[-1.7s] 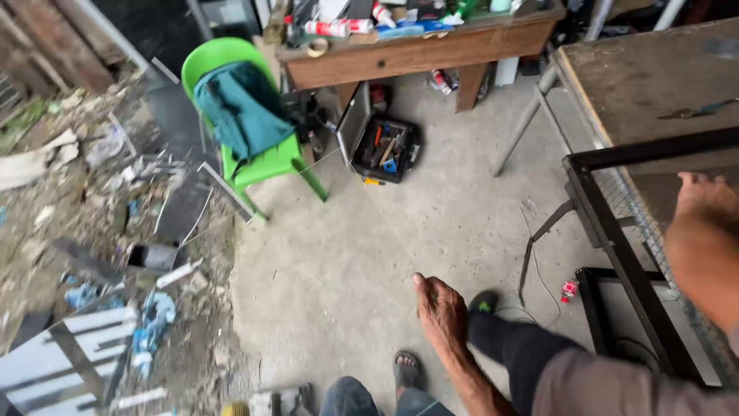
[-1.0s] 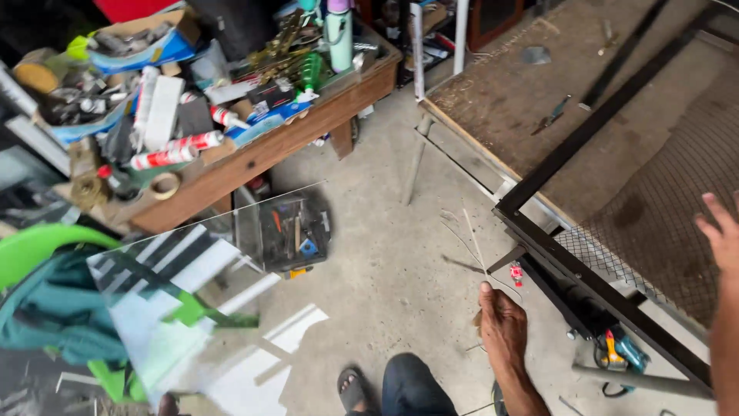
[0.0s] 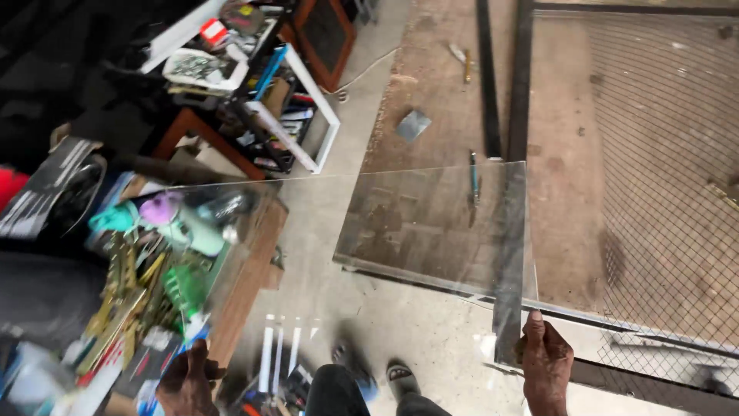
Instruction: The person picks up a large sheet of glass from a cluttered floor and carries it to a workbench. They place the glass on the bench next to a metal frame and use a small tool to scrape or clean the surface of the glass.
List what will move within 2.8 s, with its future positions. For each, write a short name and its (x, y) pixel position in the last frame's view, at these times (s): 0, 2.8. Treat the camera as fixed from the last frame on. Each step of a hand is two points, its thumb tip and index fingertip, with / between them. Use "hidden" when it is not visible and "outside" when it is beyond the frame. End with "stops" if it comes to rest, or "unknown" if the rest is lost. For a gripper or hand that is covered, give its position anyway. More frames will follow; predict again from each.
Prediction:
clear glass sheet: (358, 289) (378, 205)
left hand: (198, 340)/(213, 358) (387, 113)/(376, 119)
right hand: (535, 313)/(522, 345) (360, 311)/(344, 308)

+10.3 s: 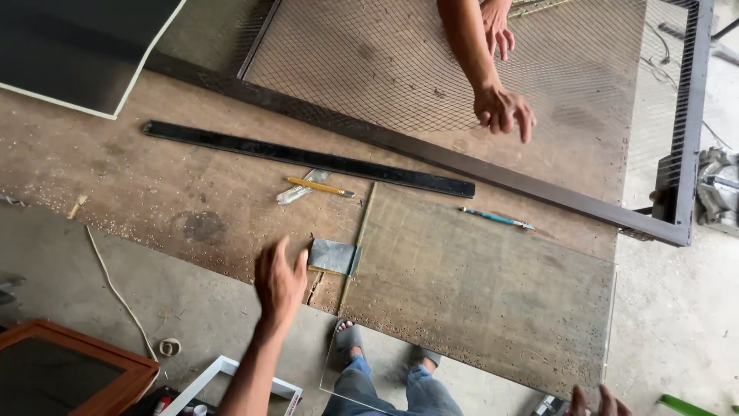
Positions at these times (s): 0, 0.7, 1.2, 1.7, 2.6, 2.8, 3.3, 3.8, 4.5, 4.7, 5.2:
clear glass sheet: (473, 318) (470, 304) (470, 304) (465, 326) (463, 326) (459, 320) (447, 323) (456, 333) (477, 328) (464, 328) (467, 325)
small grey sandpaper piece: (334, 257) (334, 257) (334, 257) (323, 255) (412, 344) (484, 366) (623, 410) outside outside outside (600, 257)
left hand: (304, 252)/(287, 236) (346, 266)/(331, 247) unknown
right hand: (576, 386)/(603, 386) (375, 309)/(384, 285) (337, 286)/(342, 266) (338, 272)/(339, 254) (425, 330)/(444, 354) outside (628, 412)/outside outside outside outside (608, 267)/(598, 256)

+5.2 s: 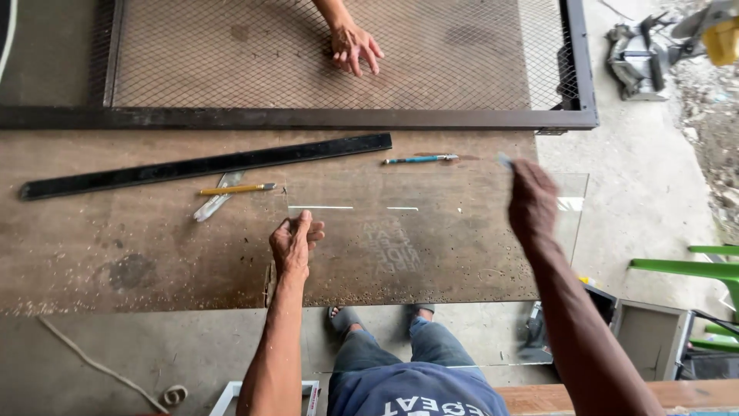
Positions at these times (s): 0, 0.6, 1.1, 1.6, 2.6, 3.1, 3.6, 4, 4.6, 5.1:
clear glass sheet: (430, 266) (430, 266) (432, 269) (433, 268) (422, 282) (423, 278) (423, 278) (421, 281) (413, 278) (415, 286)
small grey sandpaper piece: (508, 163) (391, 175) (317, 181) (489, 165) (569, 301) (606, 383) (432, 399) (433, 381) (374, 394) (370, 412)
left hand: (308, 209)/(311, 221) (306, 212)/(308, 224) (307, 215)/(309, 223) (307, 213)/(311, 224) (316, 245)/(297, 227) (315, 267)/(303, 239) (308, 268)/(297, 242) (303, 293)/(304, 250) (276, 303)/(292, 265) (262, 242)/(278, 246)
right hand: (516, 170)/(506, 163) (404, 187)/(394, 171) (335, 186)/(321, 180) (501, 182)/(500, 162) (579, 309)/(570, 324) (607, 396)/(596, 399) (446, 405)/(438, 403) (444, 385)/(435, 387) (387, 406)/(371, 407) (392, 415)/(377, 410)

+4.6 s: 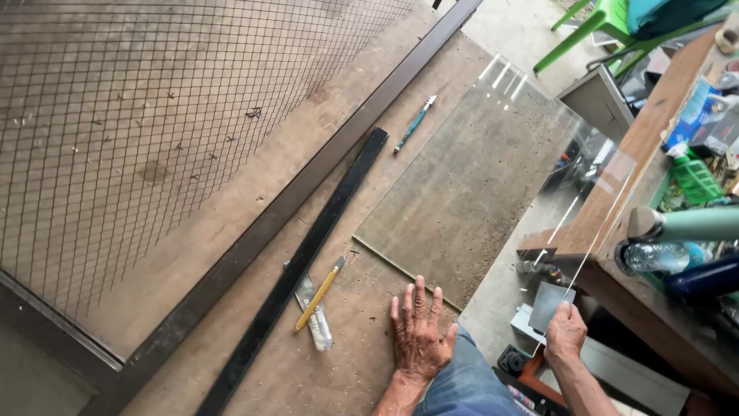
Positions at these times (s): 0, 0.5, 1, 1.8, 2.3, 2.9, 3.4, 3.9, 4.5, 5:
clear glass sheet: (491, 208) (497, 211) (512, 206) (506, 209) (513, 194) (509, 208) (505, 195) (519, 197) (521, 204) (526, 174)
small grey sandpaper piece: (551, 306) (558, 320) (587, 323) (535, 315) (593, 272) (666, 217) (616, 152) (614, 137) (601, 150) (630, 155)
left hand: (458, 326)/(440, 289) (406, 298)/(403, 290) (435, 293)/(436, 274) (465, 350)/(468, 347) (472, 321)/(479, 316) (487, 320)/(458, 319) (477, 313)/(451, 317) (469, 295)/(468, 296) (505, 298)/(486, 281) (487, 272)/(477, 252)
right hand: (566, 302)/(558, 316) (573, 304)/(556, 314) (601, 306)/(591, 322) (554, 304)/(534, 309) unknown

